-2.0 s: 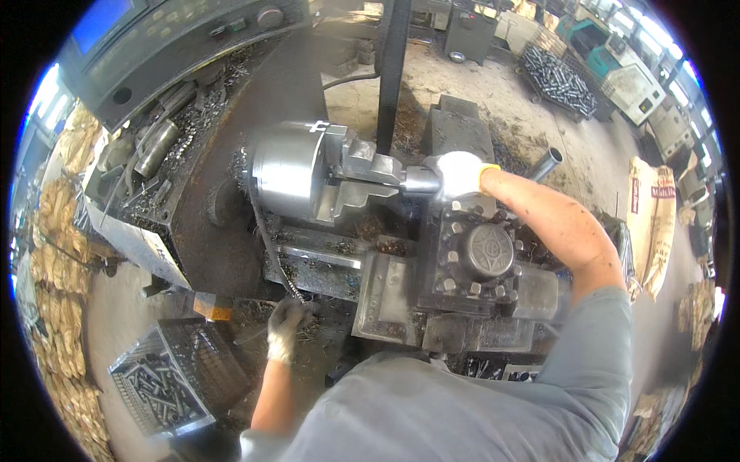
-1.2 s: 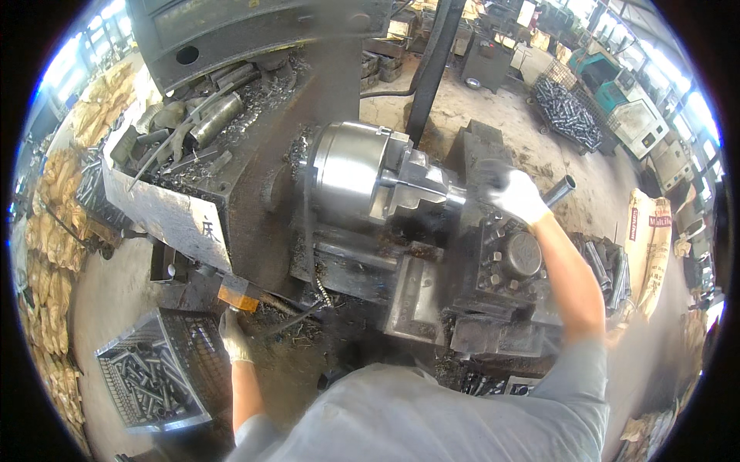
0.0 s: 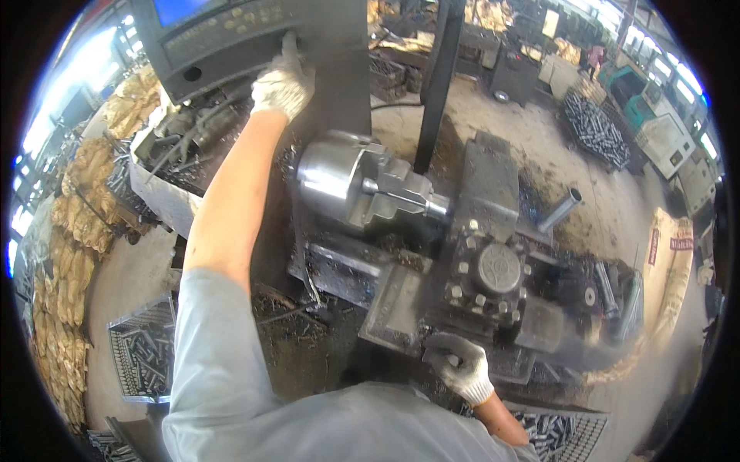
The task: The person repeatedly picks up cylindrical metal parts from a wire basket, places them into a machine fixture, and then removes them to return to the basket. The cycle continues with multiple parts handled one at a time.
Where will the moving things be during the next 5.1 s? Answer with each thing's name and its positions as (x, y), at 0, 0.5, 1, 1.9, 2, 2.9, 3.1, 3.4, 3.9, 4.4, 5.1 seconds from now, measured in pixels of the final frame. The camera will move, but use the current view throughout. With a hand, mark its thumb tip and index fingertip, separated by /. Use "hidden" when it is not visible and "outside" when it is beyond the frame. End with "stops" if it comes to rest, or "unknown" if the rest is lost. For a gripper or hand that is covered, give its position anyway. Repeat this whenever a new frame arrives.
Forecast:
left hand: (309, 65)/(292, 34) (289, 450)/(288, 448) outside outside outside outside outside unknown
right hand: (433, 355)/(430, 343) (297, 393)/(290, 385) outside unknown

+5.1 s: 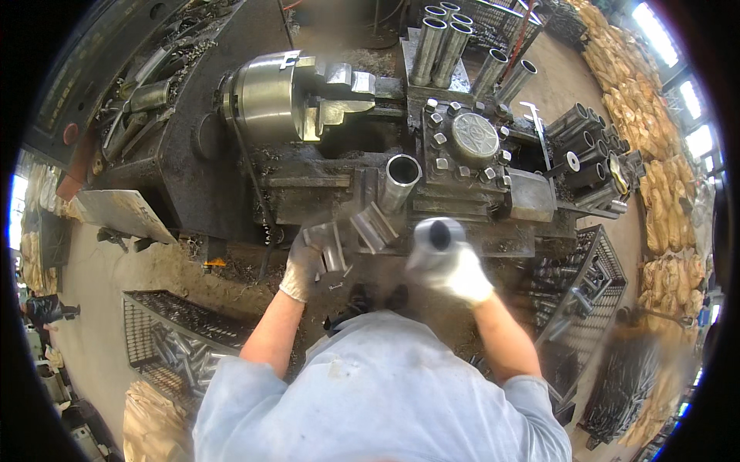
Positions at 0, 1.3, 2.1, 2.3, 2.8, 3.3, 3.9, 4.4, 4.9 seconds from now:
steel tube: (435, 248) (470, 230) (470, 230) (470, 230) (470, 230) (470, 230) (470, 230) (320, 401) outside
steel tube: (399, 181) (342, 189) (384, 104) (390, 104) (388, 96) (388, 96) (388, 96) hidden hidden
split sleeve half: (328, 248) (337, 205) hidden hidden hidden hidden hidden hidden hidden
split sleeve half: (373, 228) (363, 189) hidden hidden hidden hidden hidden hidden hidden
left hand: (330, 227)/(334, 212) (364, 174)/(378, 164) (212, 283)/(222, 281) (203, 285)/(214, 287) (184, 267)/(178, 270) (116, 90)/(93, 82) (352, 340)/(345, 336) (349, 429)/(343, 427) outside/(418, 459)
right hand: (415, 268)/(415, 251) (358, 241)/(360, 171) (398, 123)/(401, 103) (409, 119)/(416, 108) (503, 107)/(501, 89) (541, 237)/(545, 220) (466, 249)/(472, 216) (335, 383)/(333, 365) outside

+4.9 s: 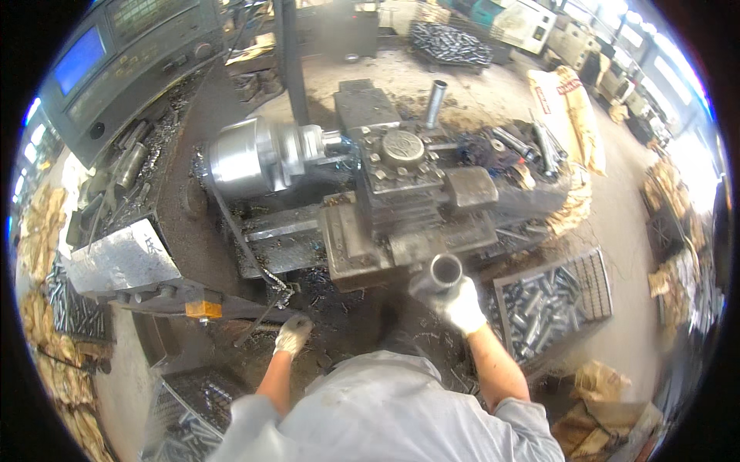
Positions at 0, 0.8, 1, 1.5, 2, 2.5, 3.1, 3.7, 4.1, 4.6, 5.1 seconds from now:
steel tube: (333, 141) (333, 141) (333, 141) (333, 141) (330, 141) (397, 78) (326, 219) (496, 305) hidden hidden hidden
steel tube: (437, 278) (421, 214) (421, 214) (421, 214) (421, 214) (421, 214) (421, 214) (421, 214) (413, 218) (291, 253) (306, 141)
split sleeve half: hidden hidden hidden hidden hidden (401, 94) (340, 239) (314, 276) (344, 279) (290, 262) (336, 159)
split sleeve half: hidden hidden hidden hidden hidden hidden (351, 226) (358, 243) (358, 243) (348, 236) (334, 142)
left hand: (308, 323)/(306, 320) (202, 336)/(203, 340) (200, 334)/(207, 331) (269, 342)/(269, 343) (279, 288)/(256, 279) (258, 157)/(243, 120) (345, 236)/(342, 218) (298, 248)/(323, 252) (329, 253)/(353, 257) (279, 233)/(301, 235) (340, 218)/(335, 205)
right hand: (420, 295)/(429, 279) (365, 146)/(346, 150) (370, 148)/(347, 150) (349, 133)/(340, 114) (344, 157)/(344, 155) (397, 110)/(403, 89) (353, 259)/(364, 196) (498, 335)/(506, 325) (396, 243)/(400, 227) (348, 244)/(353, 233) (347, 171)/(335, 127)

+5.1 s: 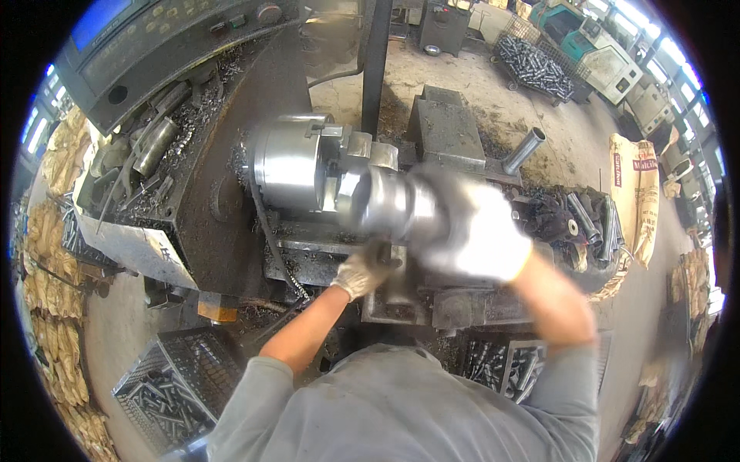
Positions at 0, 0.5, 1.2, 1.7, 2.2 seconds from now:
steel tube: (393, 204) (407, 171) (407, 170) (407, 170) hidden
left hand: (391, 258)/(389, 240) (239, 322)/(249, 322) (210, 322)/(213, 320) (234, 61)/(211, 22) (307, 388)/(301, 383)
right hand: (426, 241)/(427, 178) (419, 196)/(415, 174) (454, 158)/(451, 138) (429, 321)/(423, 306) (350, 364)/(341, 356)

